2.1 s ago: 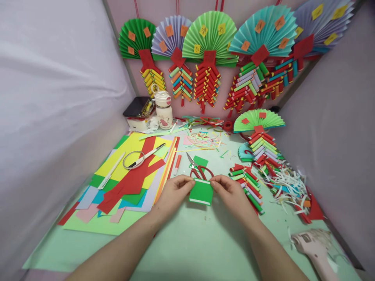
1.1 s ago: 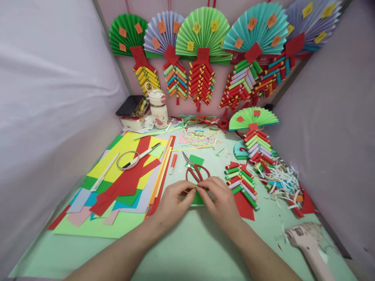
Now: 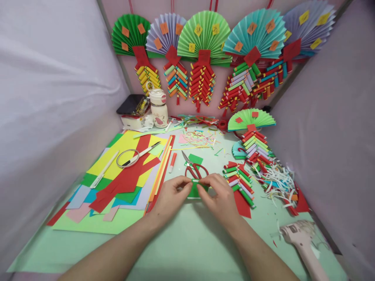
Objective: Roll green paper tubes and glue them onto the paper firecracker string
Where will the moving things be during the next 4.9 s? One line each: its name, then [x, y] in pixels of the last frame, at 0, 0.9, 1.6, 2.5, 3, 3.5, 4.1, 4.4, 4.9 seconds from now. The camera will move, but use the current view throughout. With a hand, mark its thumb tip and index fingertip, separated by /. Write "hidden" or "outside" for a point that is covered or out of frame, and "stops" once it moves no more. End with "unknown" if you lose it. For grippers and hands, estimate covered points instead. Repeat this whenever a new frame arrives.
green paper square with taped edges: [196, 190] [197, 187] [191, 179] [187, 180] [189, 181] [189, 182] [194, 183] [196, 188] [196, 193]
left hand: [192, 184]/[195, 186] [189, 180]/[189, 183] [186, 178]/[183, 178] [182, 178]/[180, 179] [183, 179]/[182, 179] [183, 180]/[182, 180] [190, 181]/[188, 182] [193, 185]/[192, 186] [193, 190]/[197, 189]
right hand: [202, 184]/[201, 185] [239, 172]/[236, 174] [262, 156]/[260, 150] [203, 141]/[206, 139] [207, 133]/[208, 132] [209, 123]/[210, 124] [206, 181]/[204, 181] [201, 184]/[199, 187] [198, 187]/[198, 189]

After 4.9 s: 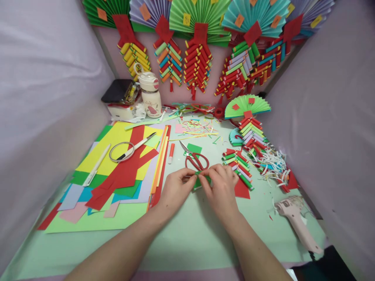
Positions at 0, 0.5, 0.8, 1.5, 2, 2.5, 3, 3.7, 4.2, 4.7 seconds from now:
thin yellow paper strip: hidden hidden hidden hidden hidden [201, 176] [204, 178] [211, 180] [210, 179] [207, 180]
left hand: [196, 179]/[200, 177] [194, 178]/[196, 178] [192, 177]/[195, 179] [190, 180]/[195, 180] [189, 176]/[192, 177] [191, 175]/[193, 176] [192, 175]/[193, 176] [191, 173]/[192, 174] [193, 175]/[194, 176] [196, 179]/[200, 180]
right hand: [201, 175]/[201, 177] [216, 155]/[213, 157] [209, 133]/[205, 131] [184, 119]/[183, 120] [220, 122]/[218, 120] [204, 175]/[202, 169] [204, 179]/[202, 178] [208, 177]/[202, 176] [207, 176]/[205, 179] [202, 177]/[201, 180]

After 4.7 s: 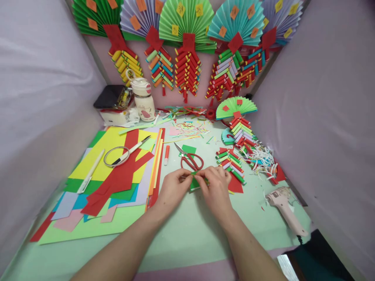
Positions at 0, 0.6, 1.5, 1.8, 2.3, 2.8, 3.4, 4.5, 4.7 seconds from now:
left hand: [191, 177]/[195, 178] [193, 178]/[197, 179] [194, 176]/[197, 179] [189, 173]/[192, 177] [192, 174]/[193, 178] [193, 174]/[195, 178] [197, 173]/[198, 176] [194, 175]/[195, 175] [192, 169]/[191, 170]
right hand: [197, 175]/[197, 178] [197, 175]/[198, 179] [200, 175]/[201, 178] [205, 175]/[206, 178] [209, 173]/[210, 176] [209, 172]/[215, 174] [205, 175]/[214, 174] [209, 172]/[207, 176] [208, 170]/[204, 175]

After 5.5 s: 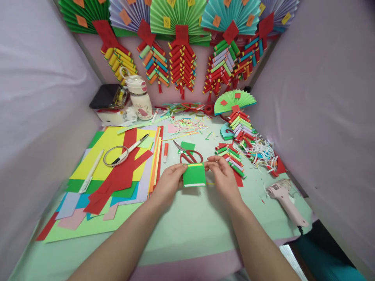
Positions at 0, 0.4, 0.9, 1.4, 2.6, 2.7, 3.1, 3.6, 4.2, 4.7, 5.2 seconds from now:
green paper square with taped edges: [195, 175] [196, 164] [196, 182] [195, 181] [197, 178] [196, 178] [189, 167] [179, 160] [183, 162] [195, 174] [200, 175]
thin yellow paper strip: [209, 184] [209, 184] [209, 184] [209, 184] [209, 184] [209, 184] [209, 184] [198, 181] [201, 177] [198, 172] [199, 170]
left hand: [189, 164]/[193, 168] [182, 161]/[190, 162] [196, 173]/[195, 174] [193, 172]/[195, 174] [195, 175]/[202, 174] [196, 176]/[203, 174] [182, 162]/[182, 162] [172, 155]/[171, 156] [177, 158]/[176, 158] [194, 171]/[193, 171] [197, 173]/[201, 170]
right hand: [209, 163]/[209, 161] [205, 165]/[205, 162] [201, 170]/[201, 161] [201, 171]/[198, 167] [201, 173]/[197, 173] [201, 173]/[197, 174] [223, 161]/[221, 163] [202, 172]/[199, 171] [198, 174]/[198, 177] [199, 171]/[198, 172] [200, 171]/[199, 173]

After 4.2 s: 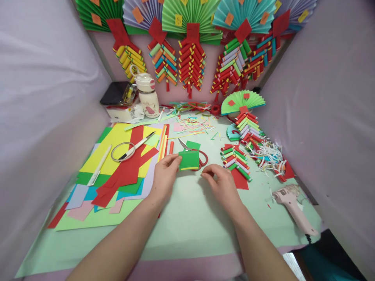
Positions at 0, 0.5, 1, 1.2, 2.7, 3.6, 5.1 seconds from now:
green paper square with taped edges: [189, 161] [200, 173] [205, 175] [205, 175] [201, 171] [202, 174] [197, 174]
thin yellow paper strip: [206, 177] [203, 171] [205, 169] [205, 170] [204, 167] [207, 166] [204, 168]
left hand: [182, 156]/[181, 156] [199, 170]/[198, 170] [202, 172]/[206, 169] [202, 173]/[206, 170] [195, 163]/[197, 164] [195, 164]/[197, 168] [199, 171]/[201, 171]
right hand: [203, 174]/[203, 177] [205, 171]/[203, 172] [205, 171]/[204, 172] [206, 171]/[205, 173] [210, 170]/[209, 172] [215, 166]/[217, 171] [209, 170]/[209, 173]

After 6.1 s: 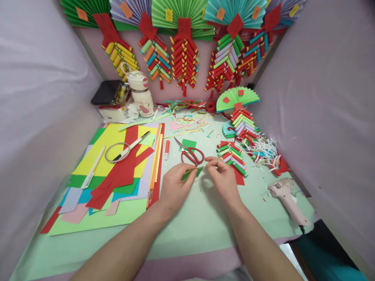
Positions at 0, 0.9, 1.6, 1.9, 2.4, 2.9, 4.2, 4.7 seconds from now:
green paper square with taped edges: [192, 173] [196, 174] [198, 162] [186, 165] [193, 187] [193, 187] [196, 182] [196, 185]
red and white pen: [167, 149] [167, 149] [167, 149] [167, 149] [167, 149] [169, 140] [195, 190] [199, 191]
left hand: [195, 170]/[197, 170] [193, 164]/[195, 167] [179, 153]/[192, 164] [187, 161]/[189, 156] [191, 183]/[199, 177] [190, 184]/[200, 176] [197, 182]/[199, 173] [193, 193]/[196, 194]
right hand: [208, 165]/[206, 169] [207, 163]/[210, 160] [208, 166]/[206, 165] [203, 171]/[195, 170] [185, 161]/[182, 160] [170, 148]/[170, 137] [201, 191]/[196, 191] [202, 196]/[198, 188]

